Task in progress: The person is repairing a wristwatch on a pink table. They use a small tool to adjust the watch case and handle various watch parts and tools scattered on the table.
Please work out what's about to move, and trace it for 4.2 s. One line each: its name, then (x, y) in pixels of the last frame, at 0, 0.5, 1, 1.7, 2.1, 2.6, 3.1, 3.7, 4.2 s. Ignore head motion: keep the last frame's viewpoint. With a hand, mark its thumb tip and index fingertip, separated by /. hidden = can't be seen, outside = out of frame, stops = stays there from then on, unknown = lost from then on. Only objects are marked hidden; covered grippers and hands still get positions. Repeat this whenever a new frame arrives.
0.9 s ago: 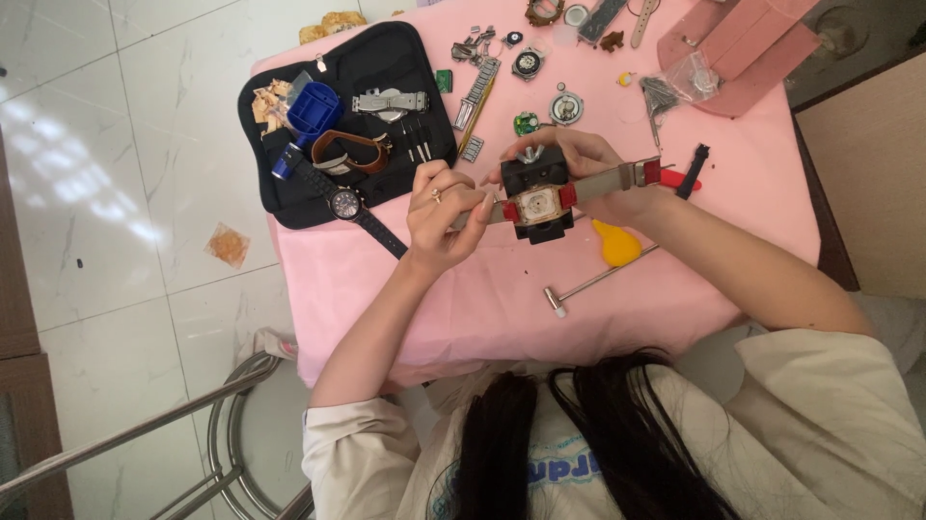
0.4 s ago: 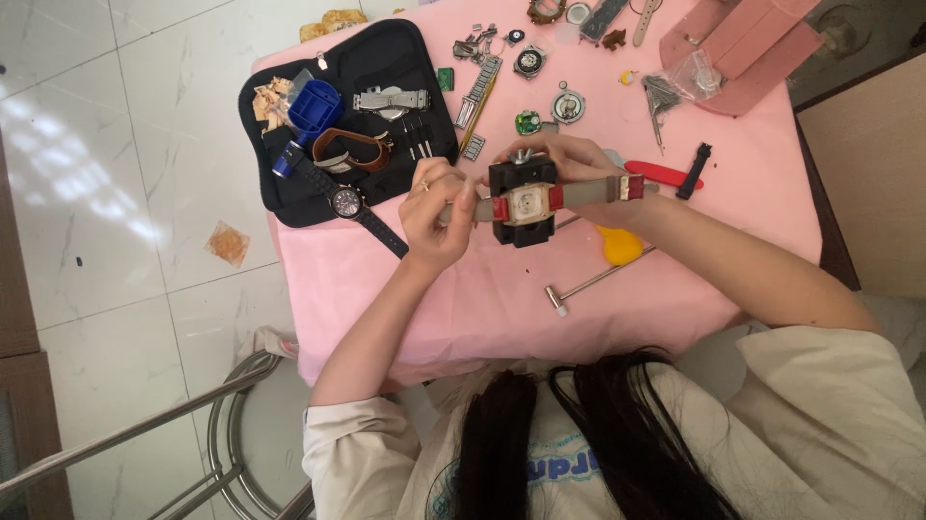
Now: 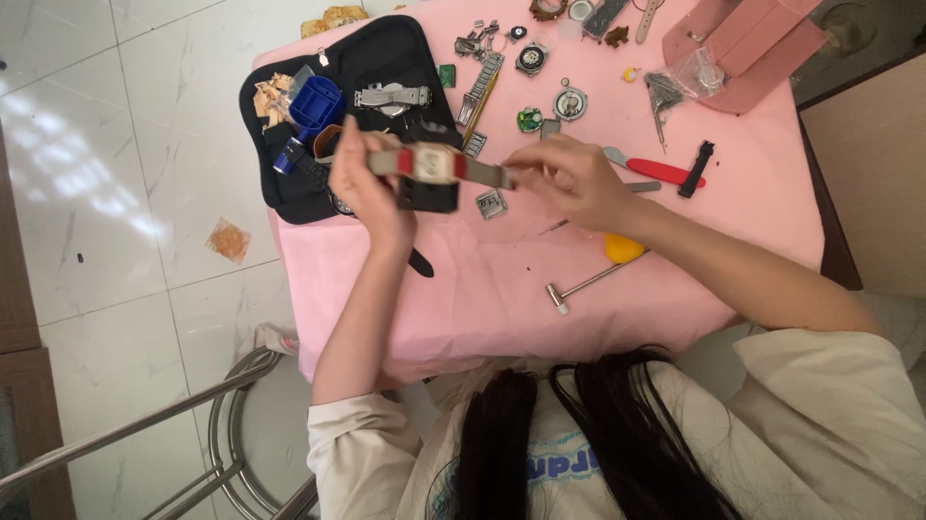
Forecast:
red-strapped wristwatch clamped in a black case holder: (433, 163) (405, 146) (407, 148) (408, 149) (409, 149) (409, 150) (437, 168) (450, 174) (487, 146)
square steel watch case back: (491, 204) (491, 204) (491, 204) (495, 185) (497, 182) (505, 175) (506, 171) (509, 169) (545, 128)
left hand: (345, 131)/(387, 159) (321, 128)/(359, 160) (325, 128)/(362, 158) (324, 129)/(363, 158) (325, 129)/(364, 160) (326, 127)/(362, 159) (358, 123)/(383, 172) (371, 130)/(399, 174) (433, 127)/(438, 160)
right hand: (513, 176)/(500, 162) (495, 225)/(489, 189) (492, 211)/(487, 192) (503, 182)/(504, 178) (504, 177)/(504, 175) (512, 164)/(520, 160) (508, 164)/(525, 157) (515, 160)/(526, 162) (561, 111)/(563, 116)

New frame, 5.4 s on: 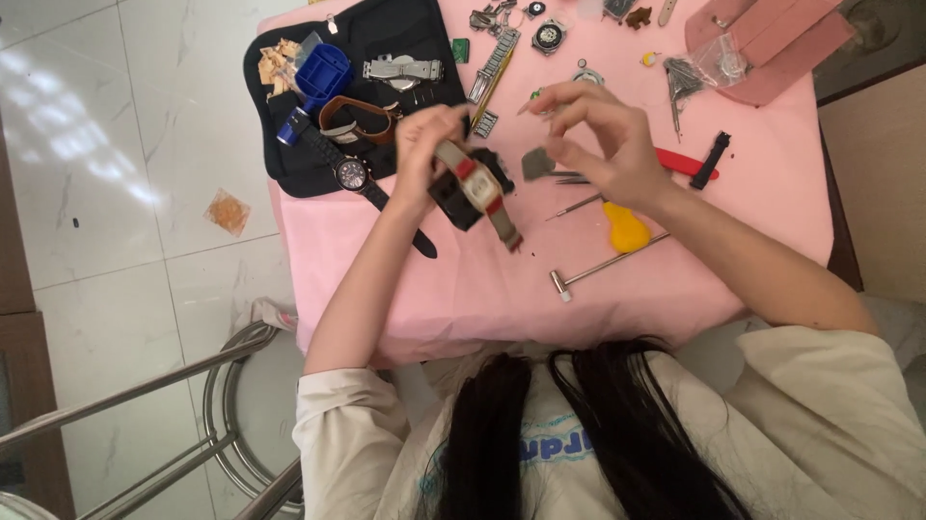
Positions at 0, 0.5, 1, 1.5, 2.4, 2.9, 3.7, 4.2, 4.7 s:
red-strapped wristwatch clamped in a black case holder: (479, 188) (473, 203) (465, 200) (474, 200) (474, 206) (463, 224) (459, 240) (454, 232) (456, 222)
square steel watch case back: (537, 163) (466, 205) (451, 204) (461, 203) (463, 207) (457, 223) (455, 243) (443, 224) (443, 224)
left hand: (459, 113)/(449, 150) (463, 119)/(451, 155) (444, 114)/(429, 150) (451, 119)/(435, 155) (457, 120)/(447, 163) (469, 143)/(433, 178) (461, 187)/(429, 200) (457, 174)/(411, 183) (471, 140)/(430, 157)
right hand: (543, 138)/(551, 145) (476, 185)/(496, 186) (473, 178)/(482, 152) (468, 203)/(482, 125) (465, 214)/(472, 147) (458, 233)/(460, 197) (448, 248)/(453, 216) (493, 143)/(492, 136) (549, 120)/(560, 107)

